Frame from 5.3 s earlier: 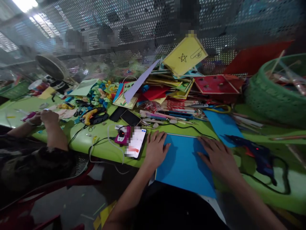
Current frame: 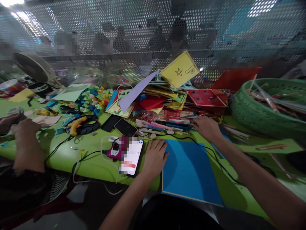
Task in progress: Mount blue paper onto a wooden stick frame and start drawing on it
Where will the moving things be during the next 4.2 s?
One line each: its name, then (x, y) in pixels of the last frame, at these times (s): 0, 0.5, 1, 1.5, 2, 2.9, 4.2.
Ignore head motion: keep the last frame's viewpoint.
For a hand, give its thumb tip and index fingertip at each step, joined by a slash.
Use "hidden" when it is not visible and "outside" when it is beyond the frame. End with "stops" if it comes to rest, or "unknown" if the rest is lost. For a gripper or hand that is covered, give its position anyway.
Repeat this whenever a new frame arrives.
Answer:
thin wooden stick: hidden (203, 118) (210, 129) (208, 131) (225, 136) hidden (189, 137)
clear and red plastic chopstick wrapper: hidden (194, 118) (197, 132) (196, 135) (172, 154) hidden hidden
left hand: (166, 152)/(168, 144) (167, 147)/(168, 135) (186, 134)/(184, 140) (183, 137)/(182, 145) (158, 163)/(159, 170) (167, 174)/(172, 163) (173, 140)/(175, 141)
right hand: (194, 123)/(192, 125) (212, 114)/(215, 115) (238, 124)/(237, 122) (201, 133)/(199, 133) (260, 131)/(258, 132) unknown

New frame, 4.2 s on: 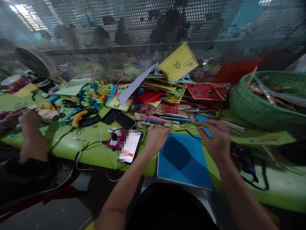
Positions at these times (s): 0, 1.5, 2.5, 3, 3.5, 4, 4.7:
thin wooden stick: (184, 128) (172, 133) (181, 132) (184, 132) (178, 131) (176, 131) (180, 133)
left hand: (169, 132)/(171, 133) (158, 131)/(160, 132) (160, 131)/(162, 130) (171, 142)/(177, 137) (177, 156)/(183, 149) (156, 122)/(158, 122) (160, 122)/(163, 124)
right hand: (199, 126)/(196, 124) (178, 134)/(177, 134) (205, 126)/(202, 127) (203, 136)/(198, 136) (198, 131)/(194, 129) (182, 138)/(176, 135) (168, 155)/(162, 150)

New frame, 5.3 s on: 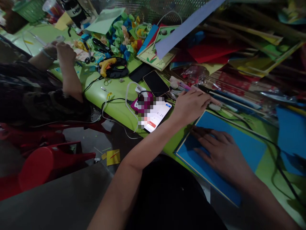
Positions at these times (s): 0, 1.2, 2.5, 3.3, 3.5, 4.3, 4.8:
thin wooden stick: (235, 125) (235, 123) (237, 125) (237, 125) (238, 124) (222, 118) (221, 120)
left hand: (208, 98)/(208, 101) (200, 106)/(197, 109) (199, 114)/(199, 111) (199, 114)/(200, 112) (198, 113)/(200, 112) (196, 115)/(202, 111) (196, 115)/(198, 114)
right hand: (196, 147)/(190, 133) (195, 151)/(188, 137) (202, 150)/(192, 144) (194, 163)/(186, 156) (195, 165)/(188, 158) (245, 125)/(235, 122) (243, 130)/(236, 130)

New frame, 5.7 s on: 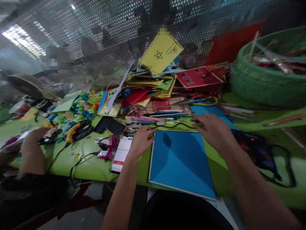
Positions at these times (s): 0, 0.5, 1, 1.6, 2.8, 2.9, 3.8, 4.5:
dark blue hot glue gun: (252, 146) (252, 146) (252, 146) (252, 146) (252, 146) (252, 146) (264, 139) outside
left hand: (153, 136)/(158, 130) (153, 135)/(158, 130) (154, 136)/(157, 129) (154, 137)/(157, 131) (154, 138)/(155, 138) (154, 139)/(155, 139) (156, 141)/(155, 142) (183, 136)/(189, 129)
right hand: (194, 123)/(190, 123) (196, 125)/(191, 126) (189, 129)/(187, 131) (190, 131)/(188, 133) (192, 125)/(190, 126) (193, 123)/(191, 124) (265, 146)/(273, 152) outside

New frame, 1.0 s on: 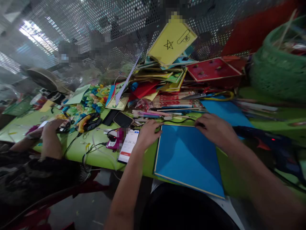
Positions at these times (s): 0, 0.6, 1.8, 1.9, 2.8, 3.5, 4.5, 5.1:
dark blue hot glue gun: (273, 144) (273, 144) (273, 144) (273, 144) (286, 139) outside outside outside
blue paper offcut: (226, 112) (226, 112) (226, 112) (226, 112) (226, 112) (226, 112) (258, 115) outside
left hand: (160, 131)/(163, 124) (160, 131)/(163, 126) (160, 133)/(161, 132) (160, 134)/(161, 133) (163, 136)/(161, 137) (191, 132)/(198, 125) (230, 111)/(231, 109) outside
right hand: (198, 125)/(195, 127) (199, 127)/(196, 129) (201, 121)/(199, 122) (203, 119)/(200, 119) (287, 147)/(296, 154) outside outside outside

